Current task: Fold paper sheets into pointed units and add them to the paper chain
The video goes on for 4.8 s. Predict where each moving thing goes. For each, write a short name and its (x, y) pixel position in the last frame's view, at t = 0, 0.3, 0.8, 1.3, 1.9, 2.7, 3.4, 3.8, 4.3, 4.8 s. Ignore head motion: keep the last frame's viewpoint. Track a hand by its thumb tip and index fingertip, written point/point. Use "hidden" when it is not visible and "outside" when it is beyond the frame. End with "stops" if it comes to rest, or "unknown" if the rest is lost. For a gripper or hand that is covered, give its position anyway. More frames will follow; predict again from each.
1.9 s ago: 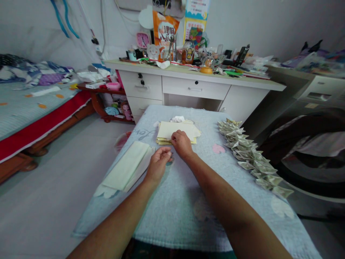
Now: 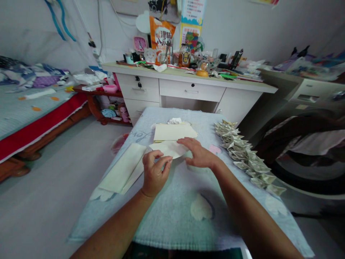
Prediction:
cream paper sheet with handwriting: (169, 149) (181, 154) (196, 158) (189, 163) (186, 161) (186, 161) (189, 165) stops
left hand: (169, 162)/(171, 159) (176, 171)/(173, 159) (179, 165)/(176, 151) (180, 163)/(180, 159) (175, 161)/(176, 158) (169, 170)/(176, 161) (180, 174)/(183, 172) (179, 170)/(176, 150) (182, 177)/(191, 173) (182, 173)/(188, 171)
right hand: (185, 157)/(177, 143) (193, 160)/(184, 158) (200, 160)/(195, 156) (198, 163)/(192, 159) (204, 165)/(199, 150) (199, 168)/(194, 165) (200, 172)/(196, 171) (200, 170)/(200, 154) (200, 170)/(200, 152) (191, 178)/(189, 162)

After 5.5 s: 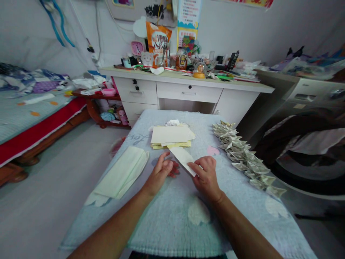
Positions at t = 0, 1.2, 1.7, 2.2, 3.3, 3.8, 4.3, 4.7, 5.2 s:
cream paper sheet with handwriting: (183, 159) (177, 176) (176, 175) (179, 173) (180, 168) (180, 170) (183, 170) (183, 169) (182, 173)
left hand: (172, 161)/(171, 153) (171, 171)/(172, 154) (169, 169)/(173, 155) (171, 168)/(175, 161) (173, 172)/(178, 168) (170, 171)/(175, 166) (175, 181)/(181, 181) (177, 181)/(178, 183) (169, 177)/(176, 164)
right hand: (195, 171)/(187, 165) (180, 140)/(178, 140) (177, 146)/(173, 137) (179, 178)/(176, 159) (185, 187)/(177, 179) (183, 190)/(183, 188) (191, 187)/(187, 185) (189, 189)/(187, 187) (192, 191)/(191, 189)

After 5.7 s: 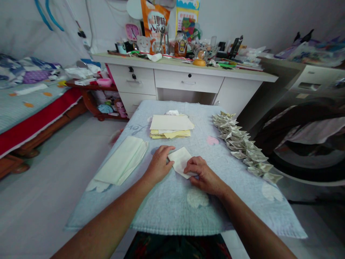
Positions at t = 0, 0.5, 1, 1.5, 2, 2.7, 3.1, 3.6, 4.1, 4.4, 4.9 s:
cream paper sheet with handwriting: (181, 161) (182, 159) (183, 160) (183, 159) (183, 159) (185, 161) (186, 161) (184, 161) (181, 158) (180, 165) (179, 168)
left hand: (171, 162)/(175, 150) (178, 173)/(177, 171) (178, 169)/(177, 169) (177, 169)/(177, 168) (177, 168)/(177, 168) (176, 169)/(178, 163) (176, 169)/(179, 150) (177, 168)/(175, 142) (173, 154)/(171, 150) (174, 155)/(173, 154) (170, 157)/(174, 148)
right hand: (192, 179)/(184, 175) (189, 169)/(190, 173) (189, 168)/(193, 170) (189, 166)/(193, 170) (188, 167)/(190, 165) (193, 172)/(195, 158) (202, 172)/(200, 150) (189, 159)/(188, 143) (186, 157)/(185, 152) (191, 149)/(190, 153) (191, 151)/(188, 146)

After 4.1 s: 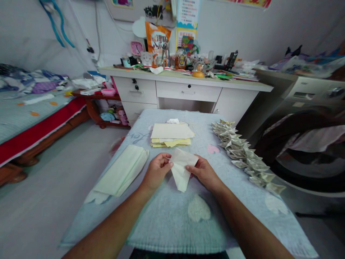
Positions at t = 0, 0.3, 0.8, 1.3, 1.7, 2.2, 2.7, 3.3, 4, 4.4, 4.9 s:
cream paper sheet with handwriting: (182, 168) (180, 175) (179, 178) stops
right hand: (186, 166)/(186, 162) (192, 159)/(191, 162) (191, 160)/(189, 155) (173, 154)/(173, 140) (171, 156)/(171, 145) (172, 143)/(170, 138) (173, 143)/(171, 139) (189, 134)/(181, 144) stops

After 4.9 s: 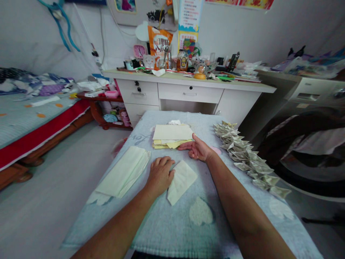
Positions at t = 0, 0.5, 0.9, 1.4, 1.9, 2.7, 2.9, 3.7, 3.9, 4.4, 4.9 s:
cream paper sheet with handwriting: (181, 181) (181, 181) (181, 184) (182, 182) (181, 181) (178, 183) (178, 183) (181, 181) (184, 173) (185, 159) (183, 164)
left hand: (173, 171)/(176, 164) (175, 172)/(174, 167) (175, 175)/(174, 172) (177, 172)/(178, 168) (179, 170)/(177, 168) (178, 167)/(177, 167) (178, 168)/(178, 165) (179, 168)/(176, 169) (177, 166)/(174, 166) (179, 168)/(176, 168) (180, 170)/(174, 156)
right hand: (193, 134)/(182, 147) (194, 135)/(183, 148) (185, 168)/(185, 159) (185, 167)/(186, 169) (186, 167)/(187, 166) (187, 170)/(184, 166) (184, 169)/(184, 173) (185, 170)/(187, 172) (190, 163)/(190, 157) (187, 168)/(190, 163) (190, 167)/(193, 156)

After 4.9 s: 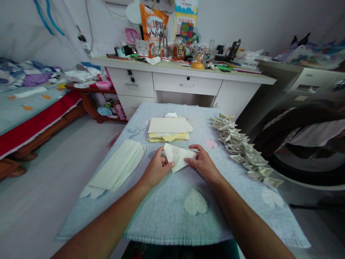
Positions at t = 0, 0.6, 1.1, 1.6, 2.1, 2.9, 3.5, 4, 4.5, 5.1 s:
cream paper sheet with handwriting: (178, 157) (178, 161) (174, 161) (175, 163) (174, 163) (173, 164) (172, 163) (171, 162) (171, 163) (170, 165)
left hand: (175, 163)/(170, 149) (173, 167)/(172, 159) (168, 162)/(169, 154) (169, 164)/(170, 163) (169, 168)/(166, 168) (168, 169)/(163, 172) (168, 167)/(163, 172) (168, 169)/(162, 172) (167, 170)/(161, 172) (161, 172)/(162, 166)
right hand: (186, 160)/(189, 149) (185, 161)/(186, 147) (180, 166)/(180, 164) (183, 167)/(181, 162) (178, 172)/(179, 172) (177, 170)/(175, 170) (174, 173)/(175, 168) (172, 173)/(175, 168) (168, 172)/(175, 168) (175, 176)/(175, 168)

